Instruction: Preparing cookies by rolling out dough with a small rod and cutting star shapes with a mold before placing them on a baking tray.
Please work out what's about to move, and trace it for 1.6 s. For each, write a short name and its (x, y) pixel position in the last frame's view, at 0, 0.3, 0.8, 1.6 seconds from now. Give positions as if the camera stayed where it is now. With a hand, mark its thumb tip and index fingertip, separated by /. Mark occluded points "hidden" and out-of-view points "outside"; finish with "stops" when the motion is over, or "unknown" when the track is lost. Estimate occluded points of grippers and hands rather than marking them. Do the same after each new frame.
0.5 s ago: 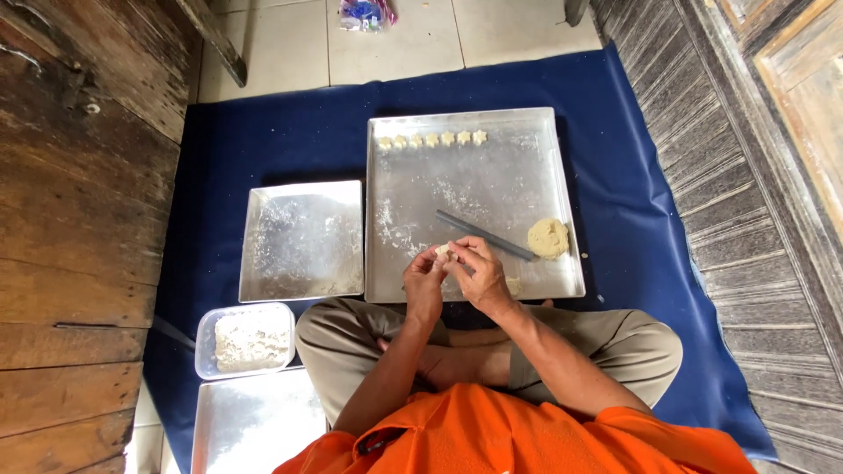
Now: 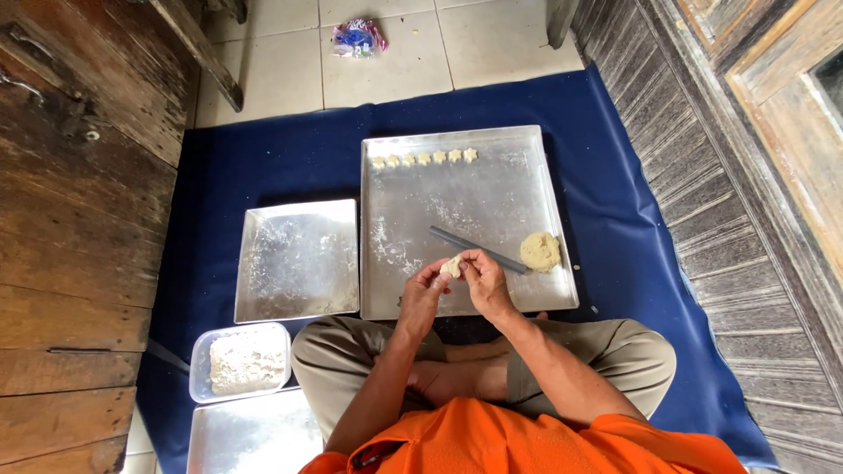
right hand: (463, 264)/(457, 261) (456, 267)/(450, 262) (448, 273)/(446, 277) (459, 263)/(458, 269)

